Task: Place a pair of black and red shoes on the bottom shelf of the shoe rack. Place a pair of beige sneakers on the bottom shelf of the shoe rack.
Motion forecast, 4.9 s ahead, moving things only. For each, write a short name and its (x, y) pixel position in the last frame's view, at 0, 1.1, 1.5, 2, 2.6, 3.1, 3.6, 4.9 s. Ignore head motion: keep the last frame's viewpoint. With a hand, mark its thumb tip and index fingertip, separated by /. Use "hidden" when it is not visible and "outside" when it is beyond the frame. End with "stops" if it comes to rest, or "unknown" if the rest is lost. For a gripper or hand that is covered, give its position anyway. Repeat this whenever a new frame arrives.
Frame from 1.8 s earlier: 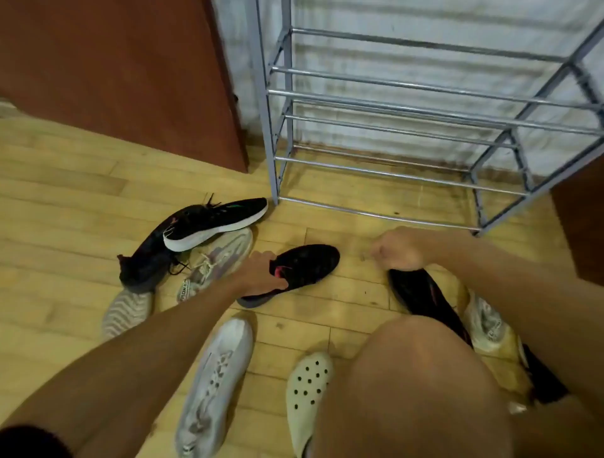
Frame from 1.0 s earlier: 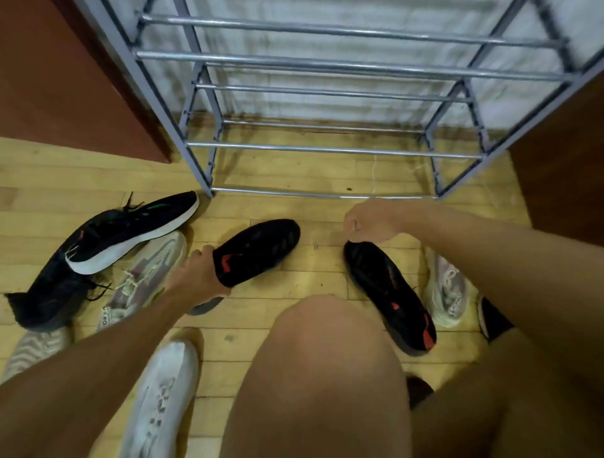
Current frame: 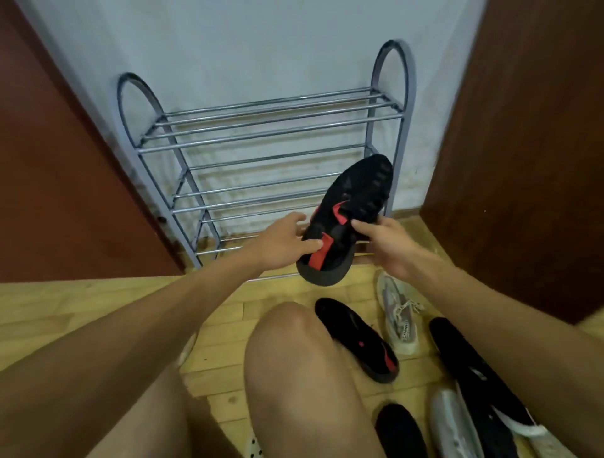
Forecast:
black and red sneaker: (346, 215) (341, 307) (340, 310) (332, 284) (325, 245) (326, 244) (320, 243) (320, 243)
black and red sneaker: (357, 339) (373, 349) (366, 358) (371, 276) (352, 242) stops
beige sneaker: (397, 313) (397, 313) (397, 313) (397, 313) (397, 313) (397, 313) (397, 313) (342, 225)
left hand: (323, 240)/(307, 216) (341, 334)/(337, 328) (339, 336)/(340, 330) (330, 306)/(331, 302) (323, 262)/(320, 262) (328, 259)/(322, 262) (383, 307)/(380, 312) (344, 248)/(327, 249)
right hand: (350, 224)/(345, 220) (377, 361)/(380, 338) (372, 368)/(377, 367) (384, 305)/(385, 300) (361, 263)/(364, 262) (370, 261)/(374, 264) (421, 321)/(433, 333) (360, 266)/(358, 256)

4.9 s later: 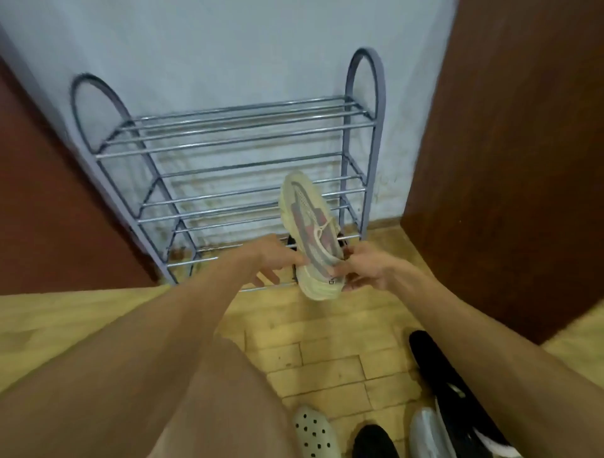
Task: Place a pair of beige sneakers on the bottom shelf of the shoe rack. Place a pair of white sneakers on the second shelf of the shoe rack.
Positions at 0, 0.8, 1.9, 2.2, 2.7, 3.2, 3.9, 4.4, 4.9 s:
beige sneaker: (311, 235) outside (186, 353) (195, 359) (219, 340) (243, 307) (250, 264) stops
beige sneaker: (134, 374) (134, 374) (133, 388) (135, 393) (158, 383) (208, 315) (220, 265) stops
left hand: (311, 259)/(295, 260) outside (125, 416)/(91, 426) (124, 420)/(106, 427) (144, 413)/(137, 417) (195, 339)/(195, 338) (218, 275)/(215, 279) (210, 279)/(198, 279) (151, 347)/(150, 342)
right hand: (329, 278)/(327, 267) outside/(8, 323) (183, 385)/(186, 379) (189, 389)/(200, 384) (207, 366)/(222, 352) (232, 331)/(245, 321) (248, 275)/(253, 277) (242, 281)/(245, 281) (168, 342)/(175, 345)

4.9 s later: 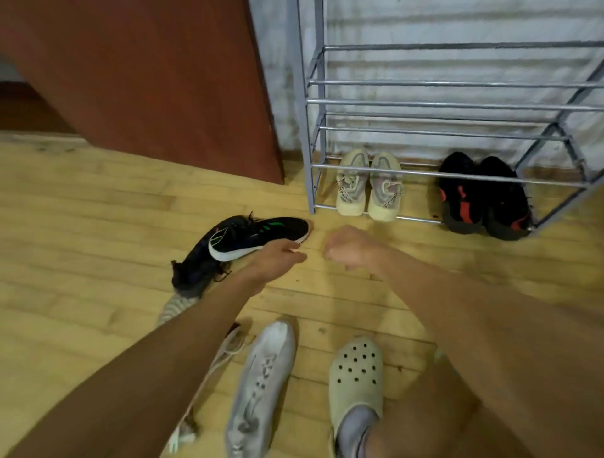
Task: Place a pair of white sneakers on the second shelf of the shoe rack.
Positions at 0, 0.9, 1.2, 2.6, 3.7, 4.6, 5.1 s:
white sneaker: (260, 389) (260, 391) (268, 394) outside outside outside outside
left hand: (307, 252)/(299, 245) (261, 446)/(227, 429) (271, 452)/(255, 446) outside outside outside outside
right hand: (326, 253)/(329, 257) (271, 400)/(278, 380) (273, 400)/(283, 376) outside outside outside outside

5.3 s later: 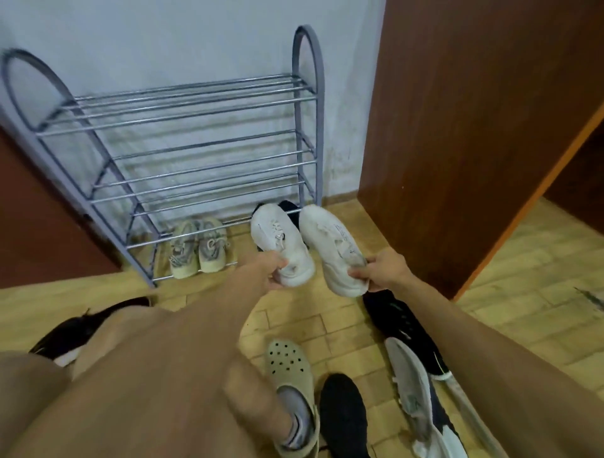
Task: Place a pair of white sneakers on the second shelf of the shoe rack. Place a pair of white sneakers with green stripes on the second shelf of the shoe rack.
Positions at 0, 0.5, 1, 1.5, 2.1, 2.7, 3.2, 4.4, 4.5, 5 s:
white sneaker: (281, 244) (256, 206) (263, 201) (261, 193) (261, 198) stops
white sneaker: (333, 249) (289, 192) (287, 187) (290, 195) stops
white sneaker with green stripes: (424, 401) (424, 401) (424, 401) (424, 401) (424, 401) (409, 394) (372, 310) (34, 149) outside (20, 373)
left hand: (286, 266)/(281, 264) (257, 208)/(250, 210) (261, 200)/(256, 201) (274, 209)/(270, 208) (397, 359)/(397, 353) (375, 375)/(383, 377) (393, 339)/(378, 331) (15, 196)/(2, 189) outside outside
right hand: (347, 274)/(355, 276) (296, 207)/(305, 213) (296, 196)/(302, 202) (320, 217)/(320, 213) (420, 347)/(425, 352) (434, 432)/(433, 410) (391, 343)/(381, 328) (49, 210)/(70, 194) (4, 252)/(35, 231) outside/(29, 394)

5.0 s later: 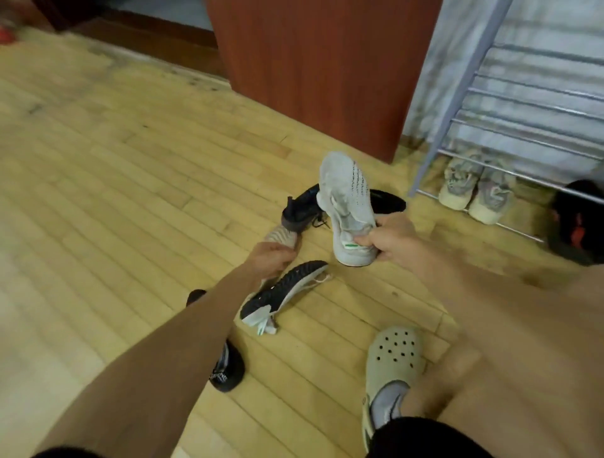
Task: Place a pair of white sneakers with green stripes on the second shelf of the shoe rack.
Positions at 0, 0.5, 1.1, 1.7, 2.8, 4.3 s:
white sneaker with green stripes: (346, 208) (345, 247) (381, 255) (364, 267) (462, 209) (543, 147)
white sneaker with green stripes: (283, 295) (292, 281) (309, 297) (311, 297) (405, 205) (497, 137)
left hand: (295, 256)/(293, 256) (284, 298)/(275, 282) (309, 305)/(296, 304) (309, 325)/(303, 330) (393, 238)/(385, 227) (475, 141)/(452, 142)
right hand: (347, 241)/(359, 231) (348, 269)/(360, 267) (378, 277)/(391, 277) (368, 290)/(381, 288) (481, 238)/(494, 233) (540, 170)/(546, 174)

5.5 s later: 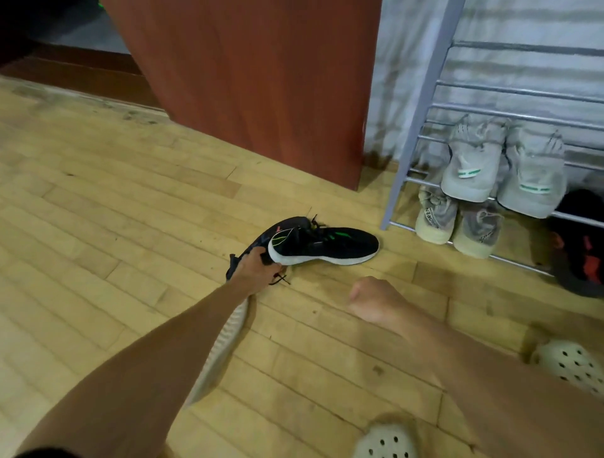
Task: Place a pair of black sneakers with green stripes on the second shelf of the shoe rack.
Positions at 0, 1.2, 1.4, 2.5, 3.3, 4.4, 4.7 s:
black sneaker with green stripes: (323, 245) (393, 260) (481, 201) outside outside outside outside
left hand: (280, 264)/(268, 255) (367, 296)/(364, 295) (461, 289)/(454, 277) unknown
right hand: (357, 303)/(351, 306) (453, 290)/(458, 295) (553, 254)/(528, 257) unknown

